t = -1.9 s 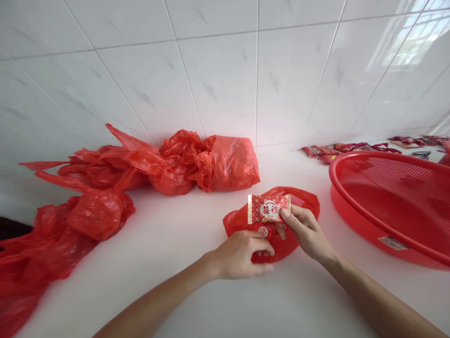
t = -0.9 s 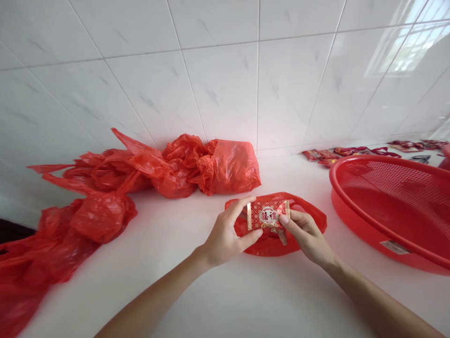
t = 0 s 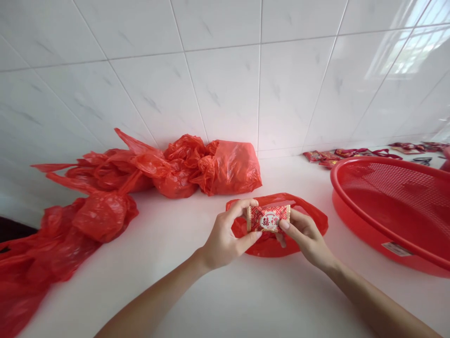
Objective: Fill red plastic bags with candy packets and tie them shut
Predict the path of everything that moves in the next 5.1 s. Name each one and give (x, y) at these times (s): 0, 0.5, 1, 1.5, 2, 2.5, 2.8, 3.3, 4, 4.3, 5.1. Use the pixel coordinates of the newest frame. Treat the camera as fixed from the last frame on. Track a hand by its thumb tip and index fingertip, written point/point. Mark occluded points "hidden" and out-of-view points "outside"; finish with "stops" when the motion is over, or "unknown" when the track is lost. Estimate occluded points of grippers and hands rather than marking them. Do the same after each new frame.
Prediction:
left hand: (259, 230)/(257, 207) (259, 234)/(257, 208) (262, 233)/(259, 211) (262, 233)/(263, 212) (260, 229)/(259, 210) (263, 229)/(259, 200) (253, 221)/(266, 219) (251, 228)/(265, 211) (264, 235)/(259, 200) (263, 235)/(258, 200) (265, 233)/(259, 208)
right hand: (279, 221)/(275, 225) (271, 234)/(270, 208) (274, 231)/(272, 212) (272, 234)/(271, 208) (273, 232)/(273, 206) (278, 224)/(276, 208) (275, 233)/(277, 198) (278, 227)/(284, 202) (275, 232)/(279, 202) stops

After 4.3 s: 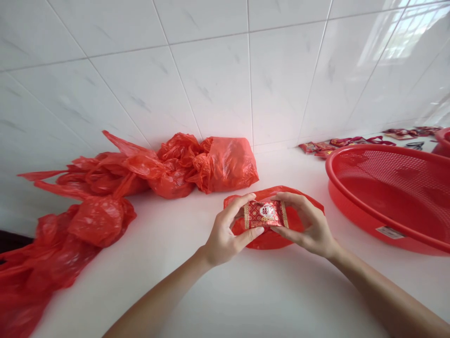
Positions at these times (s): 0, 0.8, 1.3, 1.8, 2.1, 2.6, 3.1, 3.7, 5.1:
red and gold candy packet: (266, 213) (266, 215) (268, 217) (269, 225) (269, 218) (265, 216) (267, 218) (267, 218) (273, 216)
left hand: (261, 229)/(255, 196) (263, 228)/(257, 203) (265, 229)/(260, 213) (260, 211)/(251, 233) (268, 233)/(261, 203) (260, 228)/(259, 204) (261, 230)/(261, 209) (261, 230)/(260, 208) (253, 230)/(259, 210)
right hand: (274, 226)/(276, 197) (275, 227)/(278, 196) (277, 224)/(275, 204) (273, 212)/(280, 225) (273, 211)/(268, 210) (275, 231)/(271, 204) (275, 229)/(276, 212) (275, 229)/(277, 213) (287, 213)/(275, 189)

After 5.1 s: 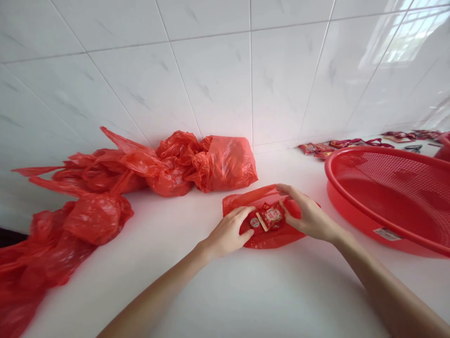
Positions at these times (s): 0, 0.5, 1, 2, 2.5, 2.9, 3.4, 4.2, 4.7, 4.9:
small red candy with round white label: (255, 223) (255, 223) (259, 217) (264, 223) (264, 225) (265, 223) (264, 217) stops
left hand: (251, 229)/(258, 210) (251, 231)/(263, 217) (254, 219)/(261, 213) (262, 230)/(265, 212) (261, 230)/(266, 217) (261, 229)/(265, 216) (258, 225)/(262, 210) (257, 225)/(260, 214) stops
right hand: (285, 213)/(274, 189) (266, 230)/(257, 217) (262, 226)/(259, 218) (271, 231)/(264, 214) (269, 230)/(265, 220) (269, 229)/(266, 218) (271, 225)/(268, 208) (272, 223)/(271, 217) stops

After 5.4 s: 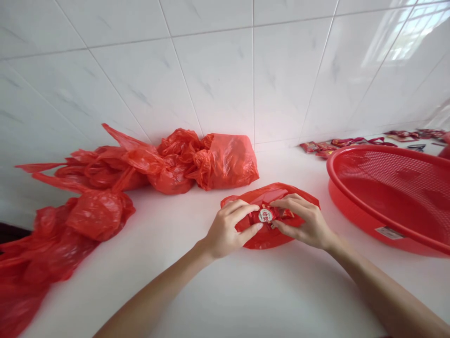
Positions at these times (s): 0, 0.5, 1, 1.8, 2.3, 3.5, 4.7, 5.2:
red and gold candy packet: hidden hidden hidden (274, 212) (271, 213) (278, 201) hidden hidden
small red candy with round white label: (265, 215) (265, 216) (265, 217) (246, 220) hidden hidden hidden hidden
small dark wrapped candy: hidden hidden hidden (274, 226) (274, 226) (257, 224) (258, 220) (261, 215)
left hand: (259, 222)/(261, 211) (260, 222)/(261, 212) (260, 222)/(262, 213) (249, 221)/(256, 211) (256, 221)/(264, 211) (256, 225)/(263, 218) (256, 222)/(261, 214) (260, 220)/(258, 212)
right hand: (274, 220)/(271, 209) (274, 219)/(270, 209) (274, 218)/(270, 209) (283, 215)/(287, 217) (276, 231)/(274, 224) (269, 211)/(263, 204) (266, 211)/(266, 210) (262, 218)/(262, 217)

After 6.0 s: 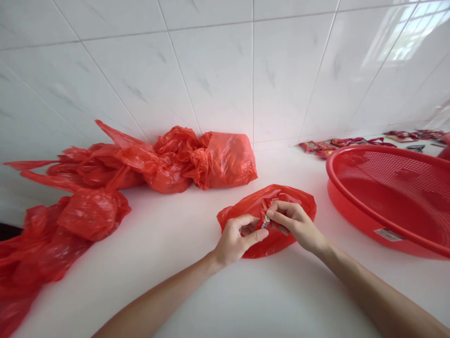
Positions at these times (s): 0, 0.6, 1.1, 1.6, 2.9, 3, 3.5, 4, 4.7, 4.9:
red and gold candy packet: hidden (276, 204) (276, 204) (276, 204) (276, 204) (276, 204) (272, 204) (266, 223) stops
left hand: (270, 231)/(267, 233) (263, 220)/(262, 224) (262, 219)/(256, 231) (256, 223)/(254, 209) (253, 229)/(252, 206) (253, 229)/(253, 206) (254, 228)/(250, 201) (255, 214)/(256, 207) stops
right hand: (265, 210)/(273, 224) (262, 231)/(265, 232) (269, 218)/(280, 228) (273, 203)/(268, 204) (277, 206)/(279, 203) (276, 204)/(279, 202) (278, 210)/(277, 201) (272, 231)/(263, 208) (280, 230)/(268, 207) (283, 227)/(271, 208)

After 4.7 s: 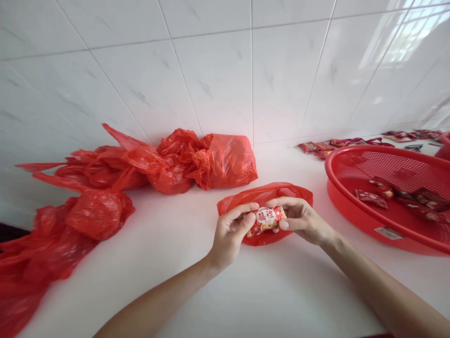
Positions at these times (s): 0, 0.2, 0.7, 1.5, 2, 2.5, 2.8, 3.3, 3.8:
open red plastic bag: (265, 212) (265, 212) (265, 212) (265, 212) (265, 212) (265, 212) (267, 212) (266, 212) (281, 186)
red and gold candy packet: (266, 219) (265, 219) (265, 216) (267, 216) (268, 217) (272, 203) (272, 203) (272, 203) hidden
left hand: (255, 214)/(258, 207) (254, 214)/(257, 206) (255, 219)/(258, 204) (260, 230)/(261, 206) (261, 230)/(258, 204) (252, 215)/(253, 212) (246, 218)/(251, 220) (223, 223)/(226, 222) unknown
right hand: (280, 226)/(268, 204) (282, 223)/(271, 205) (282, 221)/(271, 203) (284, 220)/(273, 202) (284, 220)/(274, 202) (284, 198)/(276, 190) (294, 206)/(289, 195) (293, 195)/(290, 198) (317, 141)/(318, 141)

